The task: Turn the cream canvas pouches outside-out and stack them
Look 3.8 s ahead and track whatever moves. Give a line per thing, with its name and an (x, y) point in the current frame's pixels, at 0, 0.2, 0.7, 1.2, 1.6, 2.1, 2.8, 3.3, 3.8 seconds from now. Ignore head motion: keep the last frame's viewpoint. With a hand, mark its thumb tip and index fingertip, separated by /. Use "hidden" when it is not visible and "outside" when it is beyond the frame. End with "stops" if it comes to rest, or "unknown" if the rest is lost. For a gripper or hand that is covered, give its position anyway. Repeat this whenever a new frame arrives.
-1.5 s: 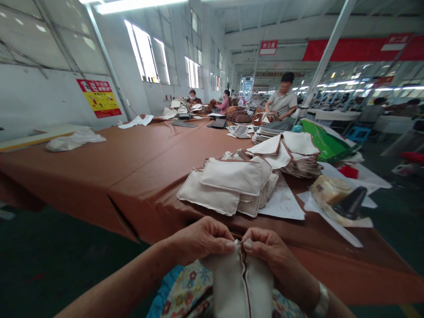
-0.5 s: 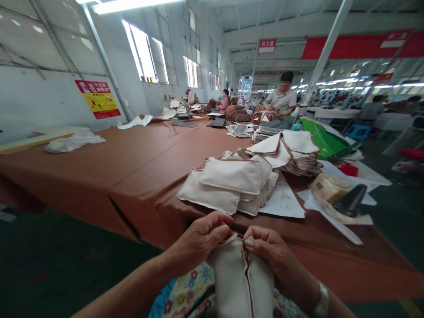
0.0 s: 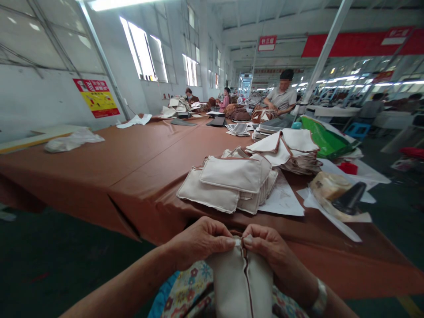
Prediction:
cream canvas pouch with brown trim: (242, 281) (241, 281) (237, 286) (234, 291) (235, 299) (242, 299) (246, 296) (242, 297) (246, 293)
left hand: (239, 243)/(233, 251) (242, 246)/(236, 249) (241, 248)/(235, 252) (242, 248)/(238, 257) (246, 251)/(234, 259) (244, 252)/(236, 261) (252, 254)/(229, 266) (238, 252)/(225, 257) (253, 255)/(238, 262)
right hand: (243, 242)/(247, 247) (243, 241)/(246, 248) (241, 243)/(242, 248) (250, 257)/(242, 265) (249, 266)/(244, 257) (247, 252)/(255, 272) (258, 267)/(255, 276) (249, 262)/(257, 269) (255, 263)/(259, 266)

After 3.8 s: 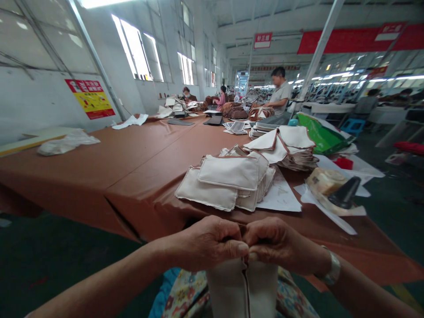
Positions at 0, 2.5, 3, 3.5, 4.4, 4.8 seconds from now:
cream canvas pouch with brown trim: (229, 172) (225, 173) (258, 174) (248, 211) (218, 267) (229, 258)
left hand: (249, 250)/(235, 258) (218, 217)/(221, 212) (203, 185)/(205, 183) (239, 201)/(234, 207) (227, 257)/(218, 240) (226, 239)/(225, 236)
right hand: (251, 258)/(255, 261) (246, 161)/(246, 160) (275, 148)/(276, 149) (252, 217)/(262, 218) (231, 231)/(223, 223) (234, 223)/(236, 232)

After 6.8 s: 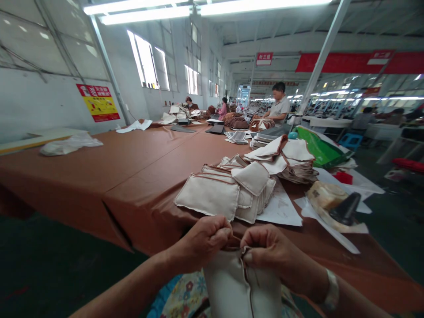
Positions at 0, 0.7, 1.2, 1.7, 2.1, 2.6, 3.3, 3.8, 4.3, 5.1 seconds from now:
cream canvas pouch with brown trim: (242, 284) (247, 290) (246, 288) (250, 293) (250, 293) (247, 296) (245, 291) (245, 294) (246, 296) (244, 302)
left hand: (229, 231)/(228, 243) (232, 257)/(232, 262) (234, 236)/(233, 248) (234, 258)/(237, 261) (235, 259)/(240, 257) (235, 261)/(233, 270) (234, 248)/(236, 251) (234, 256)/(234, 259) (248, 263)/(244, 268) (246, 272)/(242, 273)
right hand: (243, 263)/(246, 260) (248, 261)/(245, 258) (251, 263)/(248, 261) (253, 265)/(244, 259) (251, 262)/(243, 256) (244, 263)/(242, 265) (246, 265)/(249, 266) (246, 272)/(252, 270) (247, 251)/(255, 262) (253, 264)/(248, 275)

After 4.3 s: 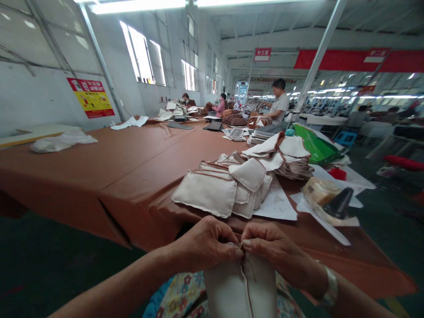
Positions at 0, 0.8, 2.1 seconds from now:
left hand: (243, 255)/(240, 260) (241, 264)/(238, 264) (249, 257)/(238, 258)
right hand: (242, 244)/(250, 254) (248, 256)/(244, 267) (245, 254)/(253, 268)

